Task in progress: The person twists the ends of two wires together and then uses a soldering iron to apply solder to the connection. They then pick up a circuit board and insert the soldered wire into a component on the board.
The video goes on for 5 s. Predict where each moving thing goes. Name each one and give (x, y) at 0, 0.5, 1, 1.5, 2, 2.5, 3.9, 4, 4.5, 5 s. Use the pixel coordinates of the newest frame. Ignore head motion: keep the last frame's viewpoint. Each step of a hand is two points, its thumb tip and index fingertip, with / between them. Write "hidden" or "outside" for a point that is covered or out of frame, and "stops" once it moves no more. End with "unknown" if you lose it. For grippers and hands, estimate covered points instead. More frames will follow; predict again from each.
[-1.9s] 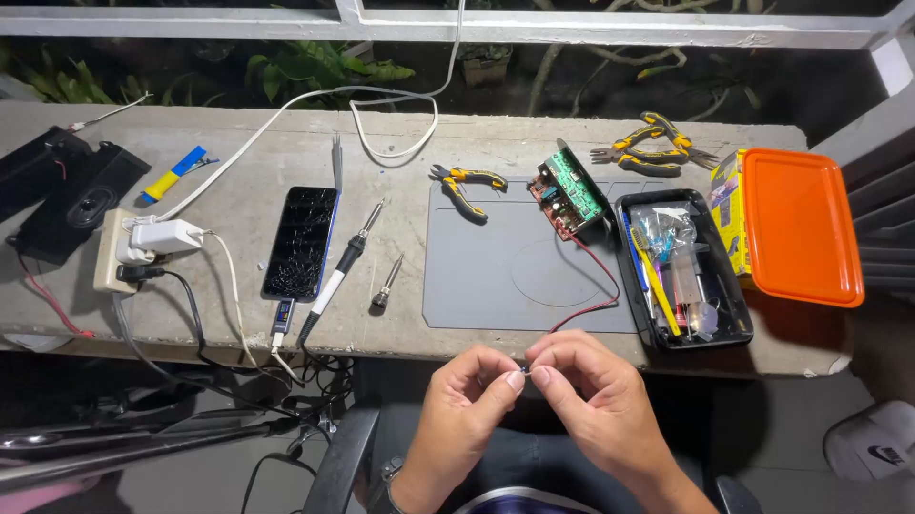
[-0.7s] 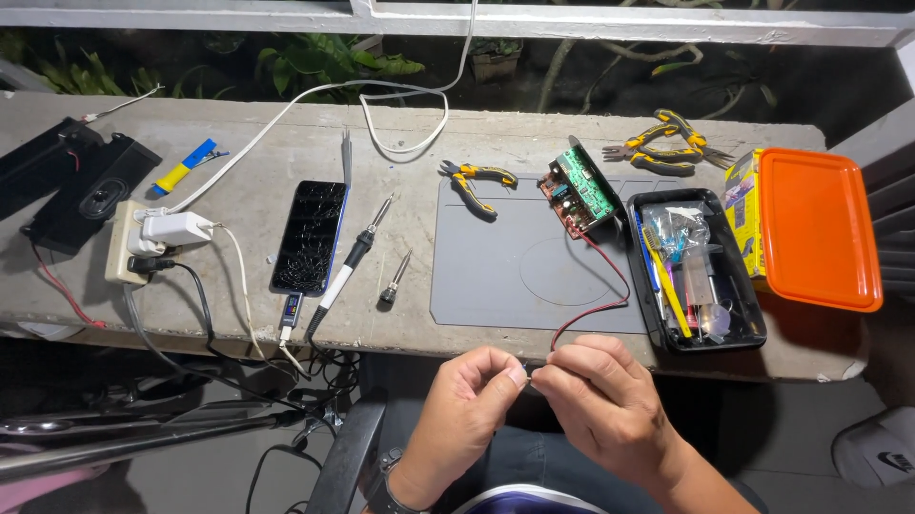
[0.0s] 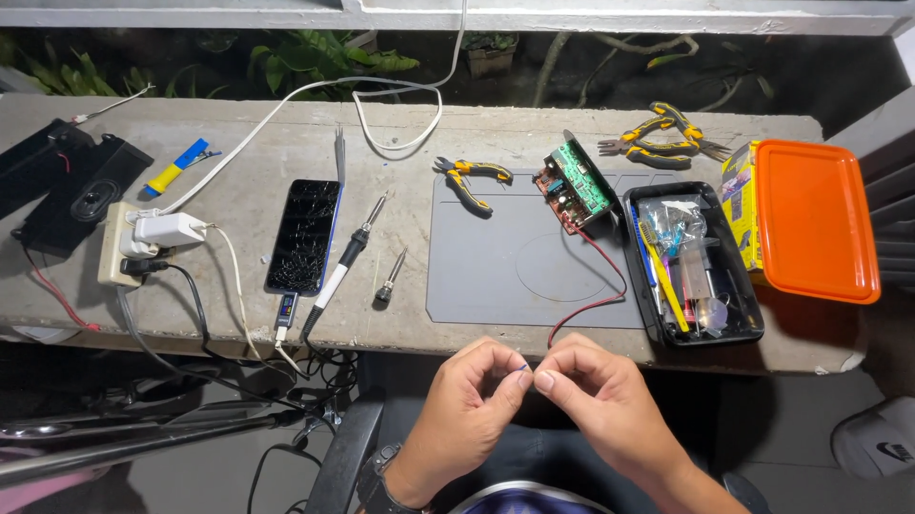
black cable with stripped blue wire end: (525, 370) (523, 366) (532, 372) (533, 374) (530, 372) (541, 380) (538, 379) (540, 382) (536, 379) (521, 382)
left hand: (528, 374)/(524, 382) (529, 372)/(528, 379) (530, 373)/(524, 391) (533, 377)/(535, 382) (531, 375)/(531, 390) (537, 380)/(539, 394) (536, 378)/(532, 397) (537, 380)/(534, 399) (536, 383)/(536, 387) (530, 380)/(539, 390)
right hand: (539, 376)/(541, 390) (559, 364)/(554, 373) (548, 379)/(550, 377) (546, 377)/(552, 396) (558, 379)/(556, 367) (556, 382)/(556, 383) (555, 385)/(550, 380) (558, 387)/(557, 382) (549, 375)/(553, 396) (584, 358)/(577, 358)

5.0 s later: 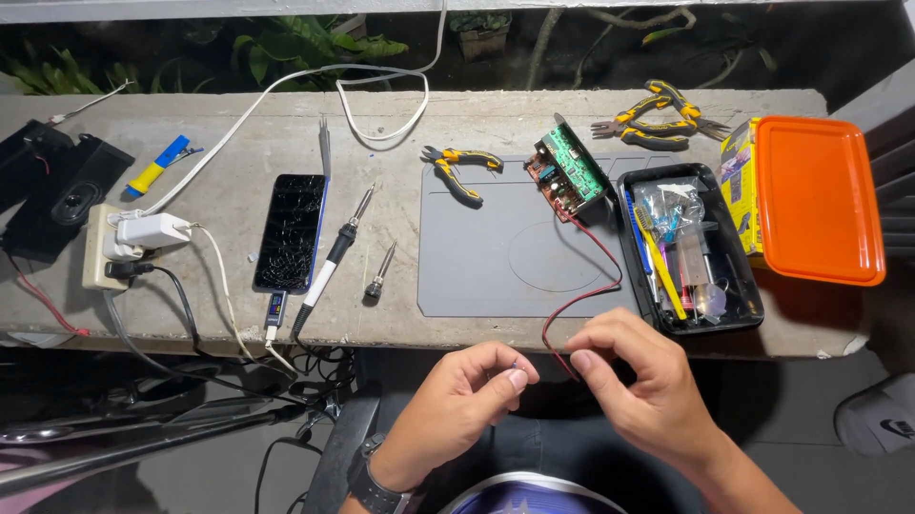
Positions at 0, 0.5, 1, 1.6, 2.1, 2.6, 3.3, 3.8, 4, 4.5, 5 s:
black cable with stripped blue wire end: (515, 377) (535, 383) (540, 387) (536, 405) (542, 423) (525, 412) (516, 402) (537, 413) (539, 418) (534, 399) (529, 396)
left hand: (524, 375)/(534, 384) (541, 398)/(535, 385) (532, 383)/(532, 393) (528, 397)/(525, 413) (535, 419)/(535, 431) (530, 419)/(530, 421) (528, 405)/(531, 413) (536, 423)/(535, 430) (539, 427)/(539, 432) (534, 399)/(534, 408) (539, 399)/(544, 402)
right hand: (578, 352)/(571, 352) (554, 382)/(550, 370) (560, 387)/(557, 395) (567, 388)/(559, 382) (558, 417)/(551, 415) (547, 405)/(550, 408) (563, 384)/(557, 371) (551, 422)/(549, 404) (553, 421)/(553, 413) (547, 395)/(557, 415) (572, 392)/(568, 376)

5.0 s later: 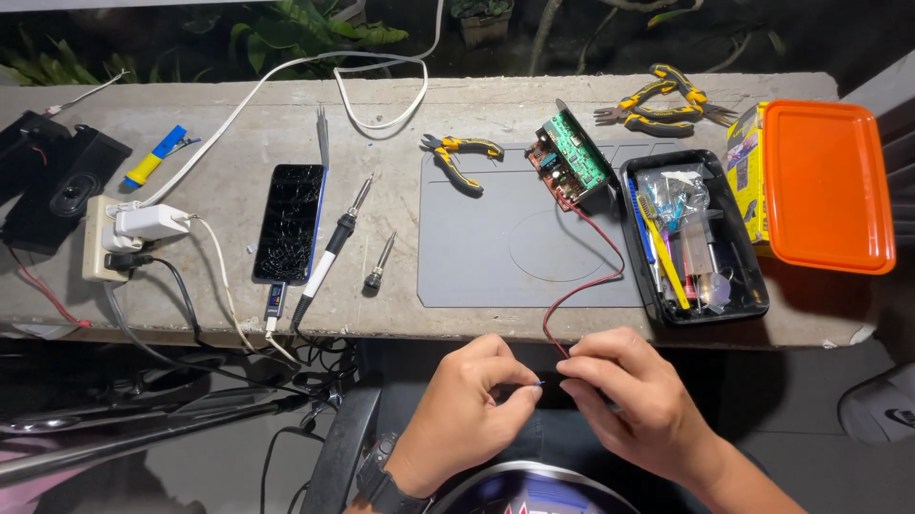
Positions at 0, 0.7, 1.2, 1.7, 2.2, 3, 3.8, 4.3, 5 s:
black cable with stripped blue wire end: (526, 385) (534, 400) (529, 390) (530, 395) (539, 393) (489, 389) (479, 351) (460, 349) (459, 340)
left hand: (536, 389)/(541, 392) (546, 404)/(548, 409) (543, 394)/(548, 390) (547, 401)/(547, 401) (532, 388)/(537, 403) (509, 349)/(510, 356) (482, 316)/(493, 313) (456, 307)/(461, 304) (469, 308)/(475, 303)
right hand: (569, 381)/(564, 365) (557, 399)/(561, 401) (570, 373)/(571, 406) (562, 396)/(556, 390) (548, 377)/(554, 401) (522, 354)/(514, 342) (520, 351)/(510, 345) (512, 356)/(502, 351) (504, 364)/(496, 359)

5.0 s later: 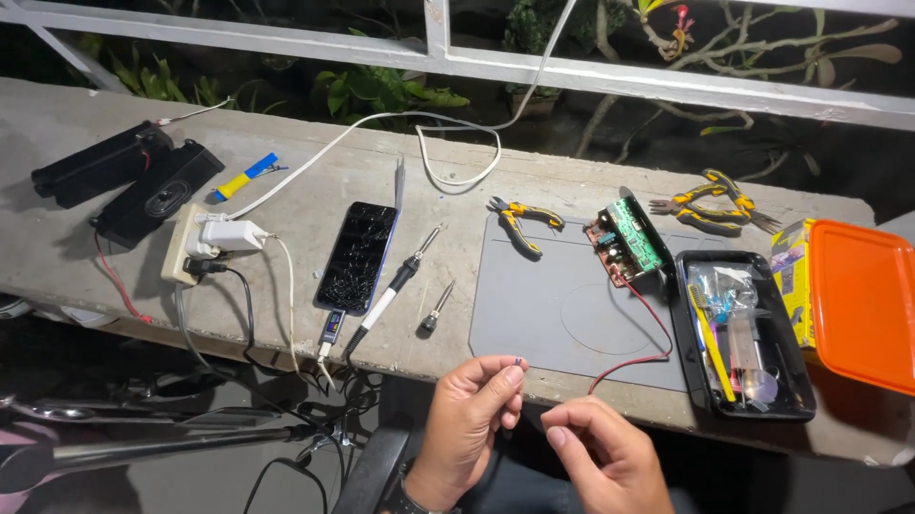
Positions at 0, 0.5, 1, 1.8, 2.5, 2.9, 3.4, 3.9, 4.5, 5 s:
black cable with stripped blue wire end: (506, 400) (516, 397) (500, 372) (436, 391) (507, 331) (570, 346) (591, 345) (590, 349) (589, 354) (583, 355)
left hand: (520, 370)/(525, 366) (528, 369)/(531, 363) (502, 379)/(513, 376) (457, 395)/(458, 383) (510, 358)/(530, 347) (569, 385)/(589, 380) (593, 379)/(605, 375) (593, 383)/(603, 382) (593, 393)/(605, 393) (588, 392)/(596, 393)

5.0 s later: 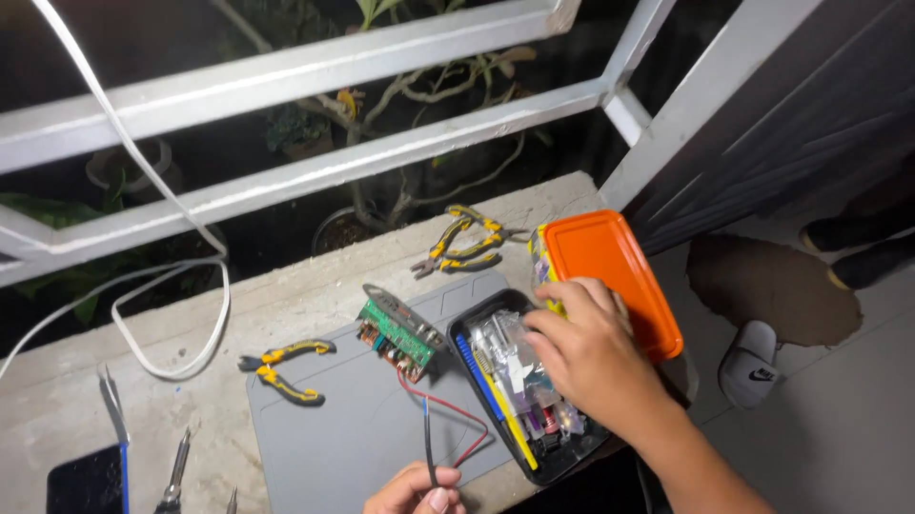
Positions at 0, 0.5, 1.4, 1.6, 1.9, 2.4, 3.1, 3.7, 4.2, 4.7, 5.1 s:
black cable with stripped blue wire end: (429, 448) (429, 447) outside outside outside outside outside outside outside outside (337, 479)
white and black soldering iron: (172, 491) (172, 491) (172, 491) (172, 491) (172, 491) (172, 491) (172, 491) outside outside outside (505, 478)
small bundle of silver solder wire: hidden hidden (405, 472) outside outside outside outside outside hidden hidden hidden
clear plastic bag of small parts: (512, 347) (504, 350) (522, 371) stops
left hand: (447, 490)/(457, 480) (451, 495)/(459, 476) (377, 513)/(384, 473) outside/(381, 494) outside outside outside outside outside outside (326, 496)/(328, 486)
right hand: (528, 343)/(529, 331) (514, 318)/(525, 327) (417, 498)/(415, 458) outside/(388, 507) outside/(385, 494) outside outside outside outside outside outside/(499, 488)

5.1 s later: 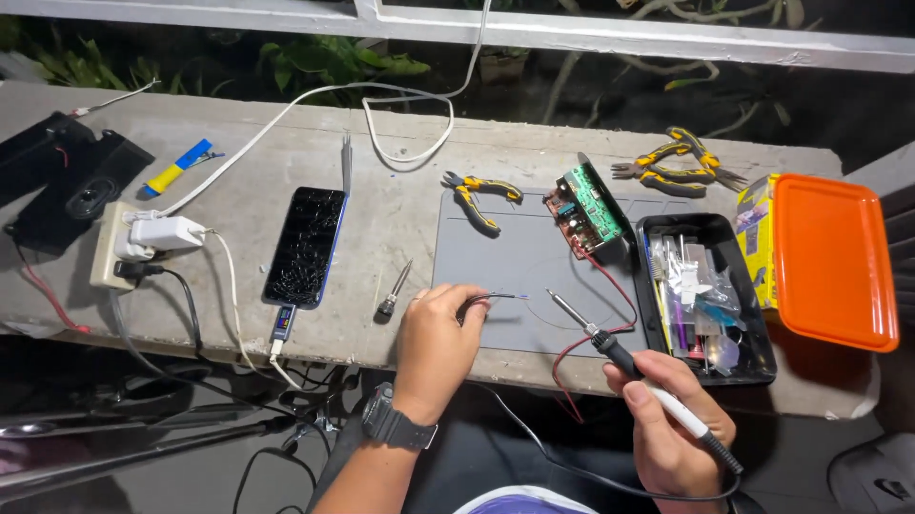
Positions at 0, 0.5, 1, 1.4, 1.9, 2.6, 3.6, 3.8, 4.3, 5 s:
black cable with stripped blue wire end: (495, 296) (464, 289) (461, 285) (462, 290) (462, 289) (436, 276) (429, 282) stops
white and black soldering iron: (633, 371) (596, 357) (601, 340) (587, 330) (587, 327) (549, 212) (511, 147) (511, 135) (515, 137) (508, 148)
left hand: (483, 303)/(484, 298) (448, 295)/(460, 303) (450, 293)/(451, 305) (457, 296)/(453, 310) (454, 295)/(454, 308) (427, 292)/(433, 303) (418, 295)/(430, 306) stops
right hand: (632, 388)/(641, 365) (594, 368)/(599, 344) (600, 346)/(602, 327) (583, 330)/(582, 313) (581, 328)/(583, 311) (539, 213)/(543, 190) (489, 143)/(487, 124) (491, 128)/(495, 118) (497, 118)/(498, 136) (491, 147)/(483, 131)

